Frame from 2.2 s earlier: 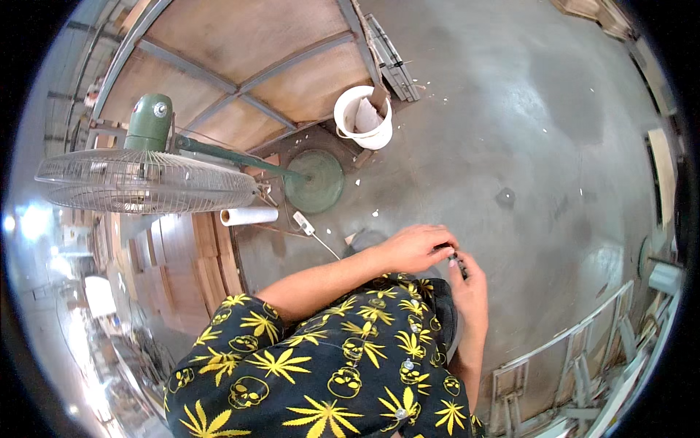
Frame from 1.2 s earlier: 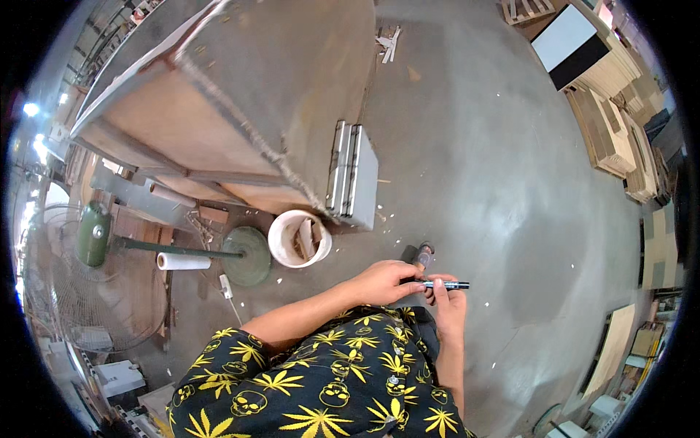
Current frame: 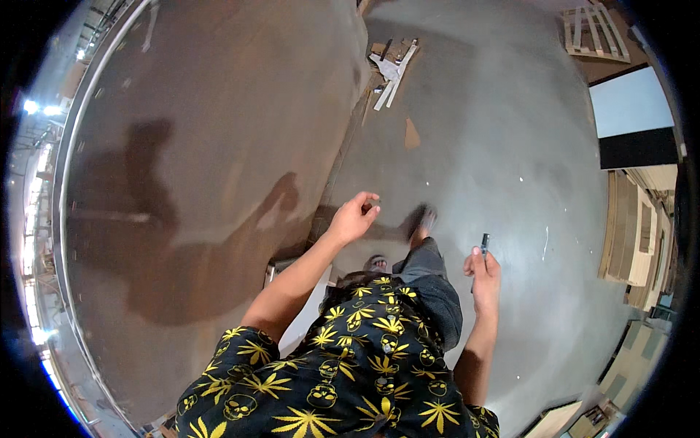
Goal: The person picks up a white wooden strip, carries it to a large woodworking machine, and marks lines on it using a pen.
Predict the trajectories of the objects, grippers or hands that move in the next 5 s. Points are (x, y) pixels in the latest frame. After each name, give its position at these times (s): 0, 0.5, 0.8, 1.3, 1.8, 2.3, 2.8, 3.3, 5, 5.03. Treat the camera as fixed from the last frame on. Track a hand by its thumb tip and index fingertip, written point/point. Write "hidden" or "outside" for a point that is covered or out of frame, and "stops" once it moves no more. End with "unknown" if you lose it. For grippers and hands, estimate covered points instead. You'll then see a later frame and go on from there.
black marker pen: (481, 254) (473, 147) (471, 170) (458, 166) (448, 185) (446, 188) (441, 187) (428, 184) stops
wide white wooden strip: (396, 76) (396, 76) (396, 76) (392, 83) (400, 77) (406, 83) (403, 90) (434, 86) (431, 119) (432, 119)
left hand: (378, 209)/(374, 199) (365, 151)/(361, 157) (374, 125)/(368, 123) (379, 121)/(369, 119) (393, 114)/(393, 115) (405, 121)/(404, 122) (409, 126)/(402, 127) (422, 120)/(417, 119) (413, 150)/(406, 157) (413, 151)/(406, 158)
right hand: (476, 248)/(470, 263) (467, 143)/(464, 150) (465, 167)/(467, 171) (453, 165)/(454, 169) (442, 183)/(445, 184) (443, 187)/(444, 187) (438, 187)/(439, 185) (424, 181)/(428, 185) (427, 186)/(430, 186) (427, 186)/(430, 185)

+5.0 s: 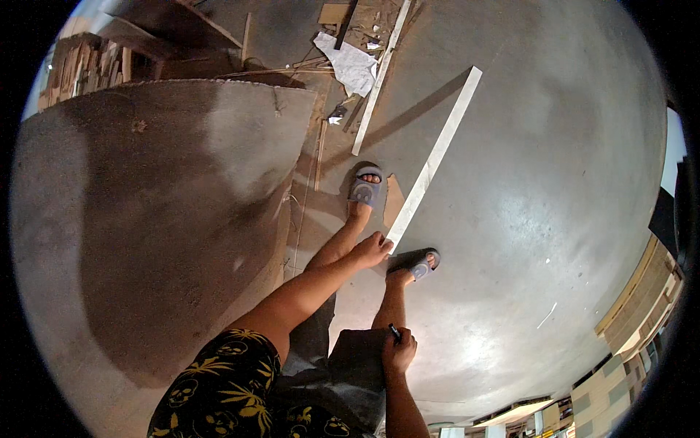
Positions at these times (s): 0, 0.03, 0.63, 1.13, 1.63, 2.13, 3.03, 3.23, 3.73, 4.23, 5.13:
black marker pen: (396, 334) (396, 334) (397, 334) (416, 344) (426, 349) (424, 352) (422, 360) (427, 359) (417, 338) (465, 314) (327, 374)
wide white wooden strip: (436, 157) (437, 156) (437, 157) (442, 146) (442, 146) (442, 146) (435, 142) (436, 142) (467, 142) (330, 316) (368, 404)
thin brown wooden stick: hidden hidden hidden hidden (391, 81) (408, 90) (404, 108) (404, 108) (404, 108) (404, 108) hidden
left hand: (393, 242)/(383, 246) (393, 243)/(383, 247) (393, 253)/(384, 249) (373, 173)/(365, 169) (379, 109)/(370, 107) (387, 132)/(384, 127) (414, 200)/(404, 186) (414, 199)/(402, 186) (415, 229)/(402, 206) (327, 351)/(315, 338) (401, 423)/(399, 418)
right hand: (393, 336)/(398, 332) (393, 336)/(398, 332) (395, 334)/(400, 330) (410, 338)/(413, 339) (422, 340)/(420, 340) (417, 342)/(418, 341) (418, 350)/(418, 352) (423, 348)/(422, 350) (414, 338)/(422, 333) (459, 325)/(469, 313) (334, 376)/(338, 374)

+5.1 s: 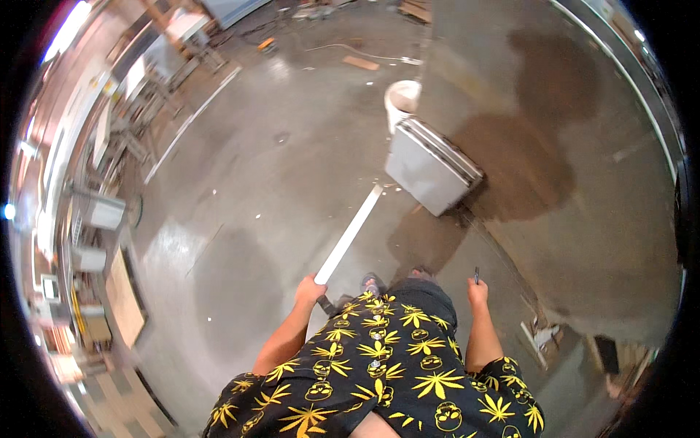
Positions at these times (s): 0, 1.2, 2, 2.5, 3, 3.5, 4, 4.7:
black marker pen: (477, 277) (411, 129) (385, 43) (401, 46) (420, 12) outside outside outside
wide white wooden strip: (345, 241) (279, 127) outside outside outside outside outside outside
left hand: (323, 288)/(317, 279) (270, 142)/(266, 150) outside outside outside outside outside outside
right hand: (470, 279)/(470, 283) (399, 134)/(400, 135) (384, 43)/(386, 47) (396, 46)/(397, 52) (400, 24)/(399, 27) outside outside outside

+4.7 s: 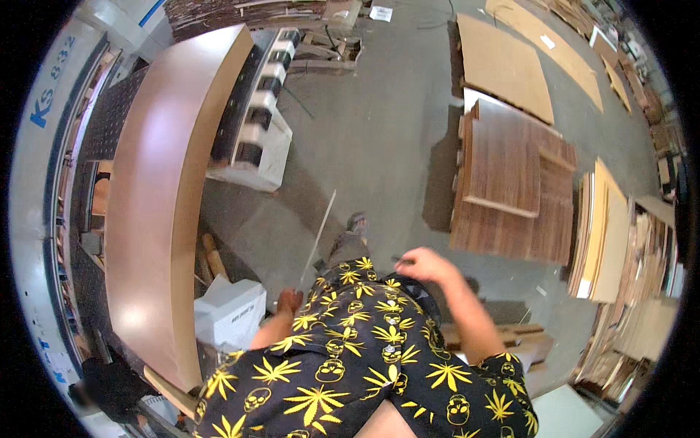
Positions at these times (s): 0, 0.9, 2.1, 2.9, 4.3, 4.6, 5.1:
black marker pen: (406, 262) (432, 68) outside outside outside outside outside
wide white wooden strip: (316, 246) (348, 85) (378, 6) outside outside outside outside
left hand: (300, 293)/(297, 294) (341, 107)/(335, 115) (374, 12)/(369, 15) outside outside outside outside
right hand: (402, 270)/(402, 265) (437, 71)/(432, 74) outside outside outside outside outside

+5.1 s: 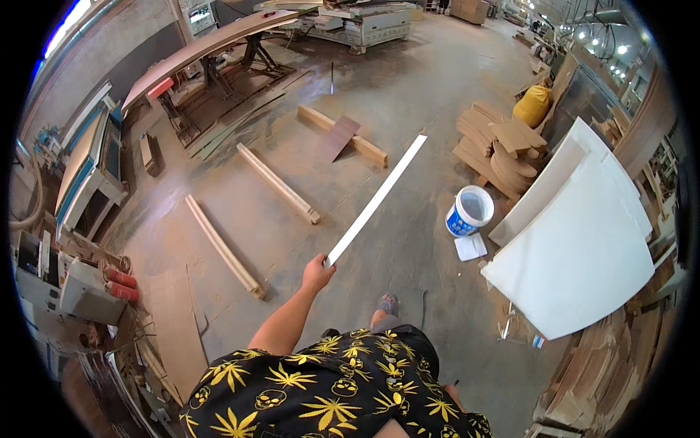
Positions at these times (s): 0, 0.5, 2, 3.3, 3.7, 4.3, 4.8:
black marker pen: (455, 384) (474, 234) (467, 128) (414, 39) (413, 30) (407, 20) (400, 14)
wide white wooden strip: (370, 208) (316, 260) (379, 93) (381, 56) (396, 33) (399, 24) (397, 19)
left hand: (335, 267)/(326, 260) (313, 294)/(305, 297) (378, 105)/(373, 108) (377, 59)/(374, 60) (385, 37)/(382, 36) (387, 32)/(384, 31) (387, 32)/(384, 33)
right hand: (446, 383)/(444, 387) (463, 237)/(462, 243) (464, 130)/(464, 132) (411, 40)/(411, 41) (409, 27)/(408, 31) (403, 18)/(401, 21) (396, 13)/(396, 15)

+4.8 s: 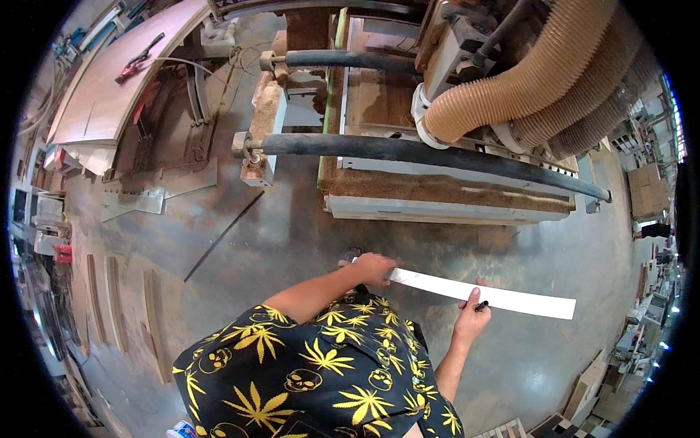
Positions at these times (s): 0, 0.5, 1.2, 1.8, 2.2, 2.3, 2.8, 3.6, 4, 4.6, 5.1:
black marker pen: (479, 307) (483, 301) (485, 310) (483, 317) (470, 314) (478, 320) (515, 376) (564, 361) (556, 375) (589, 363) (595, 358)
wide white wooden strip: (464, 291) (473, 287) (465, 285) (465, 294) (471, 300) (469, 304) (487, 328) (545, 322) (566, 280) (581, 312) (582, 317)
left hand: (386, 286)/(393, 268) (395, 278)/(404, 262) (432, 282)/(443, 267) (431, 291)/(431, 278) (435, 308)/(450, 287) (441, 309)/(456, 291) (457, 316)/(473, 304) (516, 310)/(525, 303) (565, 282)/(571, 270) (568, 272)/(572, 262) (566, 281)/(566, 283)
right hand: (477, 289)/(475, 283) (480, 280)/(481, 274) (493, 292)/(489, 285) (480, 299)/(472, 306) (465, 301)/(460, 305) (476, 309)/(470, 312) (520, 363)/(512, 362) (567, 345)/(574, 344) (564, 361)/(560, 364) (594, 354)/(597, 346) (598, 352)/(600, 341)

